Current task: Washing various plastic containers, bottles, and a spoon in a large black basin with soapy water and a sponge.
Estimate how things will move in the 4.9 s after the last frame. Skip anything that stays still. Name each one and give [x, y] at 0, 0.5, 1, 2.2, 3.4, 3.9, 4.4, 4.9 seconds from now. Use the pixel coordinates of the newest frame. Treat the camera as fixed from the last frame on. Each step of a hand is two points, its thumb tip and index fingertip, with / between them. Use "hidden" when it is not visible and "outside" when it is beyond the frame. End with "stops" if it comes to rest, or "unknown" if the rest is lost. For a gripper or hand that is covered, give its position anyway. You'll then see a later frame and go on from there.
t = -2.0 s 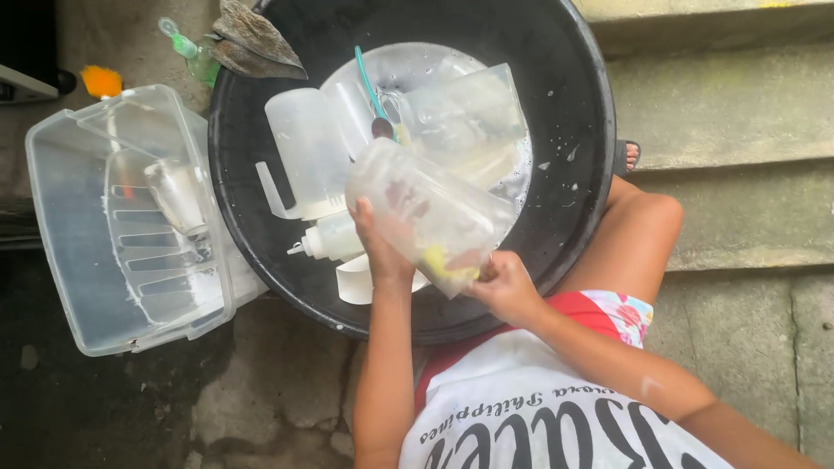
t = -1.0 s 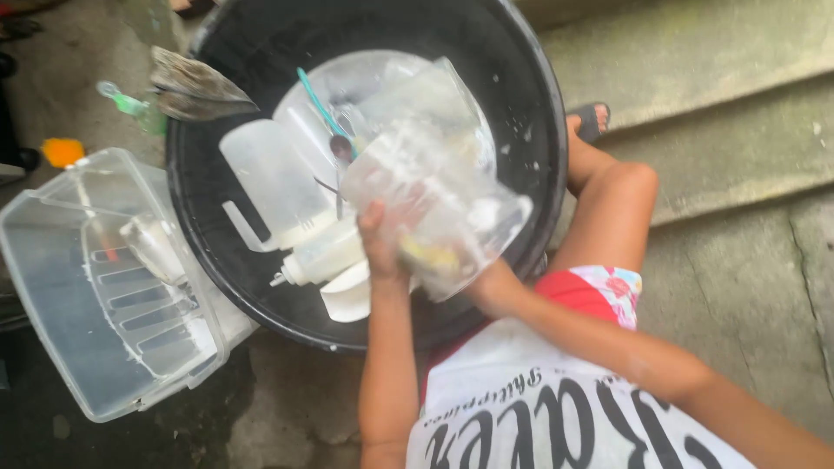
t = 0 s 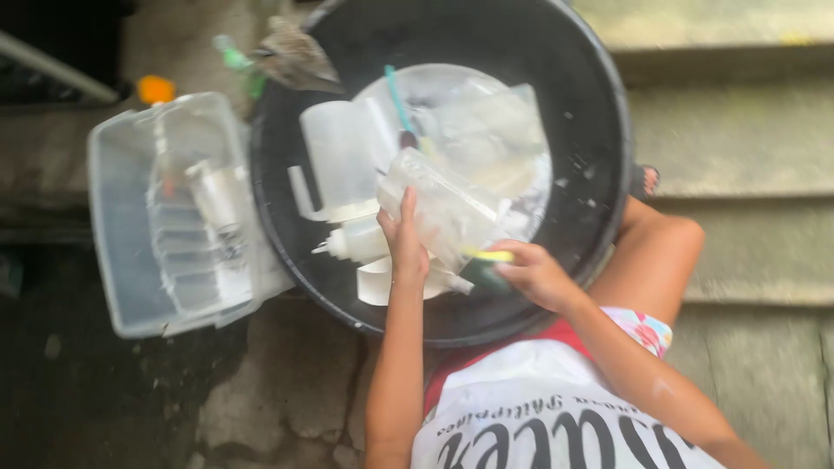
yellow and green sponge: [487, 264] [525, 229] [504, 243] [486, 180] [730, 283] [724, 295] [680, 212] [516, 195]
green dish soap bottle: [248, 69] [246, 70] [230, 111] [455, 38] outside outside [684, 23] outside
left hand: [413, 195]/[394, 190] [254, 86]/[239, 67] [241, 110]/[206, 99] [496, 119]/[529, 109] outside outside [673, 81]/[718, 66] outside
right hand: [498, 267]/[489, 252] [547, 219]/[534, 212] [528, 229]/[510, 225] [521, 145]/[480, 148] [797, 302]/[756, 262] [791, 318]/[753, 275] [748, 215]/[691, 184] [529, 168]/[515, 164]

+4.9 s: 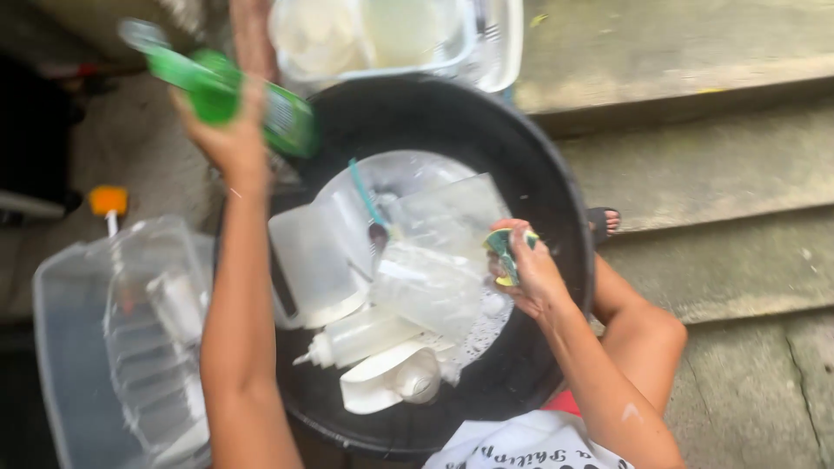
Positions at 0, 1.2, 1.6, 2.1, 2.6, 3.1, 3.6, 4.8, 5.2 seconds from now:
large clear plastic beaker: [427, 289] [427, 289] [434, 258] [461, 286] [466, 274] [469, 286] [442, 278] [506, 305] [505, 321]
yellow and green sponge: [507, 255] [519, 259] [459, 299] [415, 276] [411, 248] [428, 279] [453, 323] [455, 268] [443, 272]
green dish soap bottle: [241, 99] [196, 186] stops
left hand: [258, 86]/[199, 70] [363, 228]/[341, 224] [396, 258]/[377, 258] [402, 277]/[387, 257] [417, 278]/[414, 246] [431, 288]/[419, 250] [415, 295]/[410, 248] [466, 306]/[405, 256] [462, 322]/[406, 264]
right hand: [514, 228]/[499, 223] [547, 227]/[530, 241] [453, 304]/[450, 282] [457, 287]/[435, 269] [450, 281]/[426, 257] [460, 293]/[440, 271] [474, 329]/[449, 300] [479, 327]/[456, 276] [462, 281]/[441, 263]

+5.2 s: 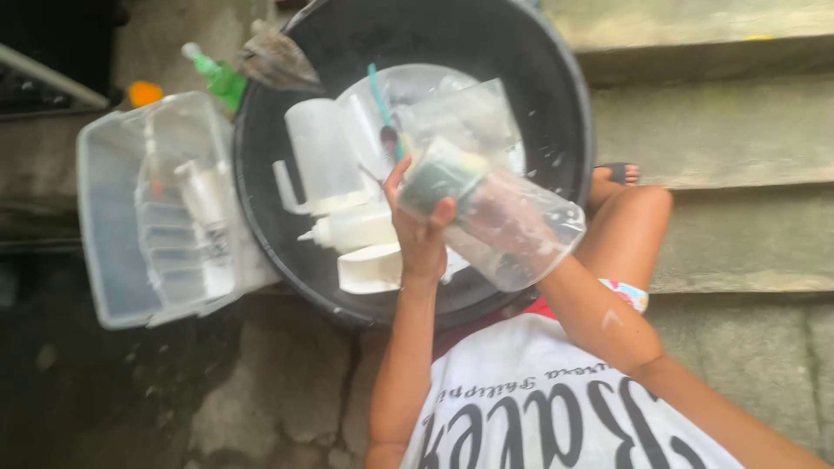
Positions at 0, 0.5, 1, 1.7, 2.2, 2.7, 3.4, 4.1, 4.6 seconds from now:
large clear plastic beaker: [491, 212] [468, 216] [466, 211] [461, 205] [480, 212] [476, 197] [471, 215] [461, 213] [460, 209]
yellow and green sponge: [442, 180] [417, 193] [410, 197] [424, 188] [415, 200] [436, 167] [412, 201] [410, 186] [409, 185]
left hand: [450, 202]/[407, 160] [433, 193]/[383, 161] [431, 203]/[373, 163] [452, 193]/[368, 156] [453, 204]/[408, 163] [424, 214]/[373, 165] [440, 205]/[381, 169] [431, 200]/[372, 167] [424, 202]/[383, 159]
right hand: [458, 189]/[441, 173] [462, 176]/[437, 165] [459, 186]/[438, 171] [450, 200]/[427, 185] [456, 211]/[449, 182] [447, 202]/[445, 202] [446, 231]/[436, 197] [462, 199]/[435, 184] [463, 196]/[431, 189]

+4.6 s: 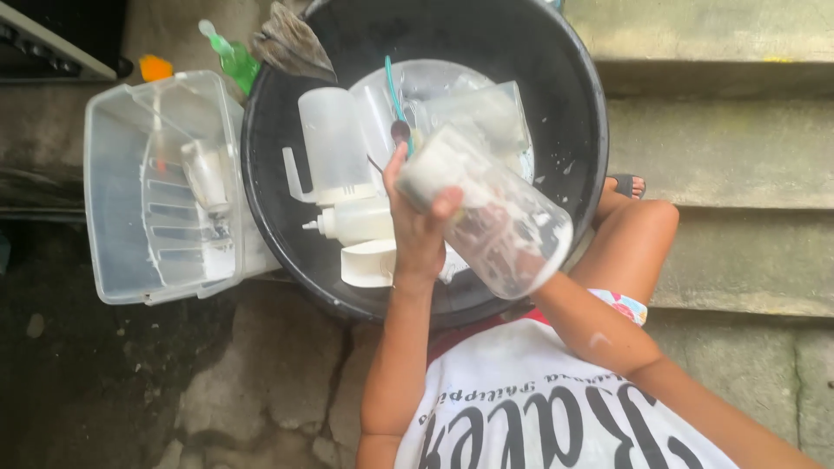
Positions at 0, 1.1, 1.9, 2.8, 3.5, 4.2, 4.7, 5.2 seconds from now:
large clear plastic beaker: [483, 210] [477, 234] [487, 246] [498, 237] [496, 223] [416, 180] [374, 217] [393, 226]
yellow and green sponge: [429, 181] [434, 208] [461, 207] [429, 224] [425, 231] [430, 223] [424, 251] [419, 269]
left hand: [452, 198]/[410, 151] [422, 226]/[383, 159] [426, 208]/[388, 166] [477, 243]/[426, 175] [461, 237]/[412, 177] [365, 195]/[357, 172] [305, 201]/[342, 177] [323, 196]/[369, 182]
right hand: [482, 198]/[450, 188] [456, 210]/[440, 182] [469, 216]/[453, 195] [461, 222]/[452, 184] [474, 256]/[453, 224] [480, 242]/[458, 237] [456, 264]/[410, 265] [441, 280]/[419, 264]

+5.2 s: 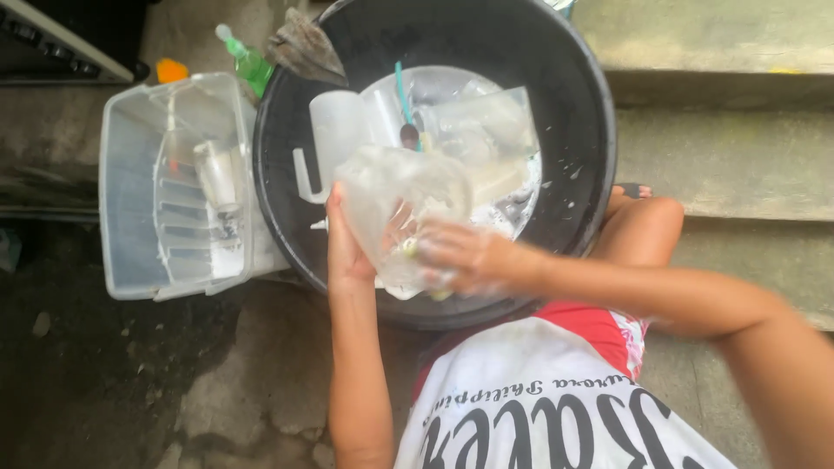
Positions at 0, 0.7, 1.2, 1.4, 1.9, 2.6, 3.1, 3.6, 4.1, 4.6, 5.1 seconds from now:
large clear plastic beaker: [401, 215] [380, 151] [382, 185] [388, 188] [401, 197] [403, 215] [423, 208] [176, 144] [202, 209] stops
yellow and green sponge: [427, 257] [428, 165] [533, 100] [503, 158] [458, 171] [442, 199] [474, 189] [531, 201] [548, 211] [559, 205] [511, 219]
left hand: [332, 182]/[378, 170] [402, 214]/[343, 169] [368, 224]/[368, 217] [355, 225]/[358, 218] [356, 228]/[360, 223] [366, 239]/[368, 240] [384, 222]/[387, 214] [215, 188]/[210, 196] [274, 157]/[256, 145] [448, 221]/[463, 178] [421, 250]/[407, 238]
right hand: [449, 269]/[427, 252] [444, 176]/[421, 162] [508, 111]/[511, 96] [497, 174]/[495, 150] [448, 198]/[442, 182] [435, 211]/[425, 199] [476, 198]/[465, 181] [538, 217]/[524, 196] [543, 222]/[542, 200] [545, 215]/[554, 194] [505, 219]/[505, 202]

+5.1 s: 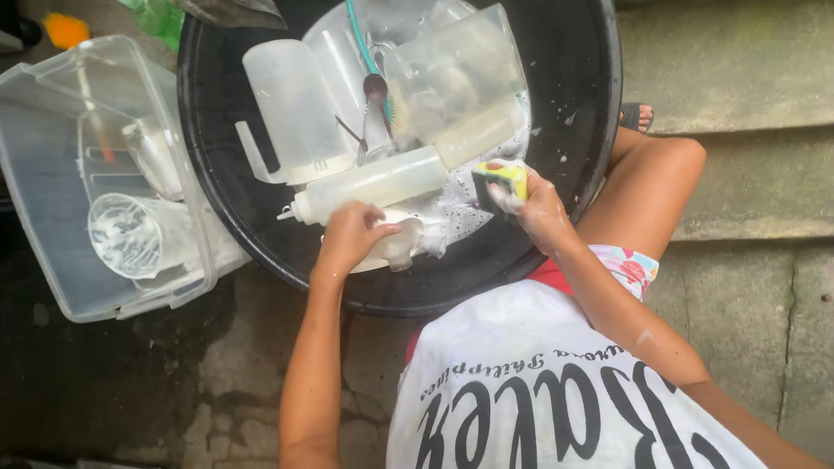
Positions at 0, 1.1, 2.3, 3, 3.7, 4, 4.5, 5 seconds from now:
yellow and green sponge: [499, 185] [484, 162] [467, 152] [469, 136] [463, 147] [462, 184] [435, 163] [352, 110]
small clear plastic cup: [397, 240] [450, 205] [448, 177] [435, 170] [429, 174] [441, 206] [410, 241] [332, 250]
left hand: [404, 230]/[388, 217] [475, 210]/[469, 206] [428, 153]/[444, 172] [429, 156]/[445, 173] [428, 163]/[438, 177] [412, 169]/[431, 181] [404, 227]/[397, 222] [302, 259]/[333, 259]
right hand: [492, 187]/[491, 165] [481, 162]/[475, 152] [449, 170]/[454, 160] [462, 157]/[468, 154] [450, 138]/[453, 152] [452, 164]/[460, 174] [414, 146]/[434, 145] [463, 114]/[458, 88]

